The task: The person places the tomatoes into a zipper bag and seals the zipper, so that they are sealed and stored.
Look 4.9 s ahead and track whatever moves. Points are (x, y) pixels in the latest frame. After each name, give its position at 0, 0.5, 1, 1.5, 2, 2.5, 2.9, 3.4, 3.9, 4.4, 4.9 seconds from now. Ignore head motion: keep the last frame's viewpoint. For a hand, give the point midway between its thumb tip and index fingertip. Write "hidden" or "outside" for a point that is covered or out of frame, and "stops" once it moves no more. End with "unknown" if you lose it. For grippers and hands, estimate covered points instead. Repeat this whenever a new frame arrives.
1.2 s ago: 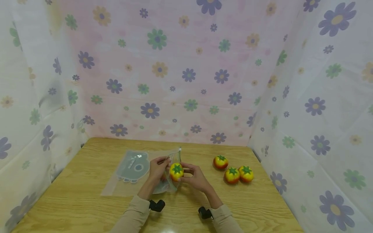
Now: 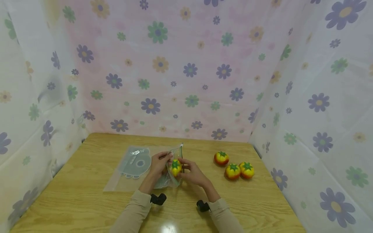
yellow-red toy tomato: (161, 168) (159, 165) (156, 162) (153, 160) (151, 160) stops
yellow-red toy tomato: (175, 168) (174, 166) (173, 165) (171, 166) (167, 166) (166, 168) stops
right hand: (181, 166) (179, 165) (178, 165) (177, 164) (174, 163) (173, 163) (173, 164) (177, 166) (188, 160) (207, 153) (221, 153)

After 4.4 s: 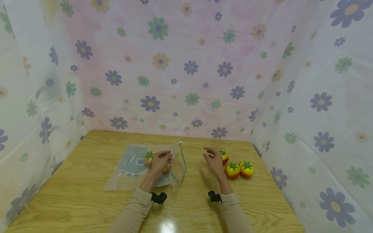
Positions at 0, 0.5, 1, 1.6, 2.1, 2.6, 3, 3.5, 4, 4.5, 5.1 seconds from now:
yellow-red toy tomato: (223, 157) (219, 155) (219, 156) (213, 157) (211, 158) (211, 159) (210, 159) (205, 161) (200, 159) (192, 159) (185, 161)
right hand: (207, 151) (221, 152) (225, 152) (217, 155) (216, 156) (215, 157) (214, 157) (210, 159) (205, 158) (197, 158) (191, 161)

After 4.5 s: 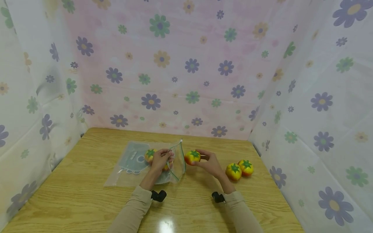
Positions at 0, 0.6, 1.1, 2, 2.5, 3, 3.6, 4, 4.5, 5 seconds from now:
yellow-red toy tomato: (150, 155) (150, 155) (150, 155) (150, 155) (150, 155) (149, 153) (147, 154) (145, 153) stops
yellow-red toy tomato: (166, 165) (166, 165) (166, 165) (166, 165) (166, 165) (163, 161) (161, 157) (159, 154) (158, 153) (157, 152)
yellow-red toy tomato: (192, 157) (186, 160) (182, 164) (180, 164) (180, 164) (177, 164) (176, 164) (175, 161) (173, 161) (171, 160)
right hand: (197, 157) (191, 159) (186, 163) (183, 164) (183, 164) (179, 164) (180, 163) (180, 160) (177, 160) (177, 159)

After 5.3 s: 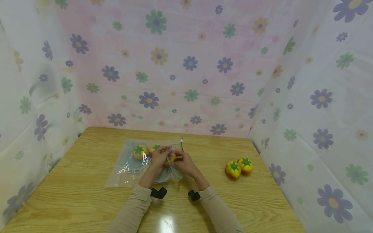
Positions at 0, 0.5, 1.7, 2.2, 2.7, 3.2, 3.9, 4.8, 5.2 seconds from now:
right hand: (175, 157) (173, 158) (172, 160) (171, 160) (178, 159) (185, 159) (197, 158) (221, 154) (233, 155)

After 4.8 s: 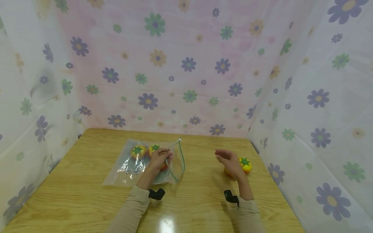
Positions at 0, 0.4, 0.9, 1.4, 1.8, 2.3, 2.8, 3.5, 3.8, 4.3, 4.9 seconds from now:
yellow-red toy tomato: (230, 172) (230, 172) (231, 170) (225, 168) (222, 167) (220, 167) (219, 167) (217, 167) (214, 165) (207, 165) (201, 166)
right hand: (220, 154) (232, 155) (237, 165) (230, 166) (227, 165) (225, 166) (225, 166) (222, 166) (219, 165) (213, 166) (206, 166)

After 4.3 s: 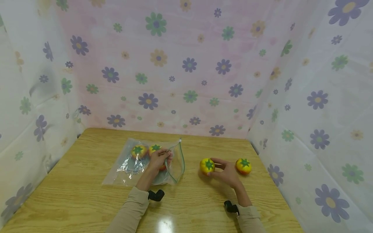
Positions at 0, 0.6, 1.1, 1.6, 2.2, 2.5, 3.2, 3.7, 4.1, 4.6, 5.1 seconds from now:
yellow-red toy tomato: (163, 166) (163, 166) (163, 166) (163, 166) (163, 166) (163, 166) (163, 166) (163, 166) (160, 164) (156, 163) (153, 161)
yellow-red toy tomato: (207, 166) (201, 167) (194, 167) (185, 165) (179, 166) (178, 166) (177, 166) (176, 166) stops
right hand: (213, 167) (206, 167) (199, 167) (190, 165) (183, 166) (181, 165) (182, 165) (179, 165) stops

